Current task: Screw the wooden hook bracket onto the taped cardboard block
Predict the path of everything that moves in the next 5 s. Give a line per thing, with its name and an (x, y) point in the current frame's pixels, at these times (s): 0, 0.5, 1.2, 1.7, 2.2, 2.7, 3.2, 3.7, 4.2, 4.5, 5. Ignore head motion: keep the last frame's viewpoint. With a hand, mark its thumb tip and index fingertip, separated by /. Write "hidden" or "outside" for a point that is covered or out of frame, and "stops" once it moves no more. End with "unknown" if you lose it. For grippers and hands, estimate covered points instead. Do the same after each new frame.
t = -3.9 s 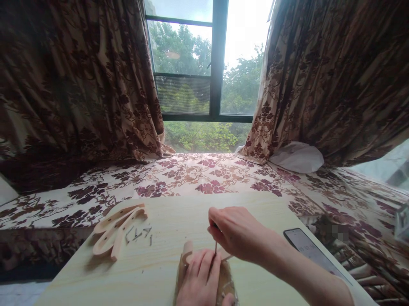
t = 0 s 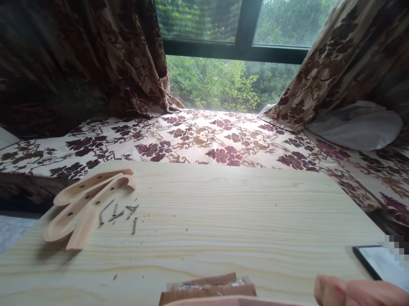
black and red handled screwdriver: hidden hidden (269, 202) (281, 193) (324, 190) (266, 199) (262, 200) (268, 218) (266, 219) (262, 219) (257, 214)
small metal screw: hidden (244, 253) (244, 253) (244, 253) (244, 253) (244, 253) (244, 253) (247, 263) (246, 265) (243, 262) (245, 261)

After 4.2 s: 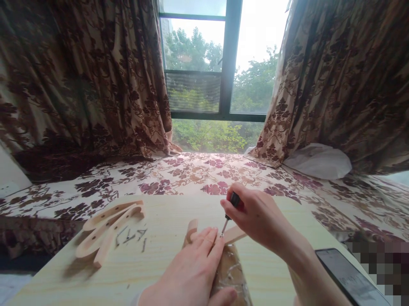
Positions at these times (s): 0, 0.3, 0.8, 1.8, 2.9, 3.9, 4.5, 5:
left hand: (232, 295)/(224, 239) (236, 301)/(228, 241) outside/(227, 236) outside/(227, 240) outside/(232, 238) outside/(227, 240) outside/(230, 239) outside/(230, 243)
right hand: (225, 201)/(230, 205) (224, 202)/(229, 206) (222, 205)/(222, 201) (221, 200)/(224, 204) (217, 205)/(220, 209) (224, 200)/(228, 204) (219, 206)/(223, 207) (219, 205)/(220, 204)

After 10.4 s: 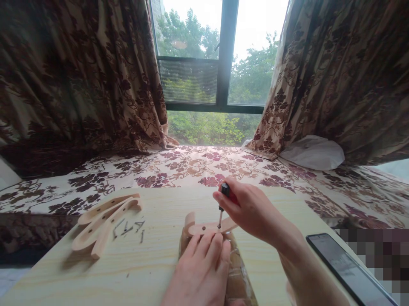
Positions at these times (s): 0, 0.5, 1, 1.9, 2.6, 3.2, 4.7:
left hand: (241, 303)/(229, 247) (234, 299)/(227, 247) (235, 296)/(226, 244) (243, 292)/(225, 241) (243, 293)/(227, 233) (240, 289)/(224, 230) (248, 286)/(226, 231)
right hand: (217, 194)/(226, 200) (218, 195)/(226, 201) (217, 195)/(226, 201) (217, 193)/(228, 200) (217, 194)/(225, 198) (216, 196)/(220, 199) (220, 186)/(225, 193)

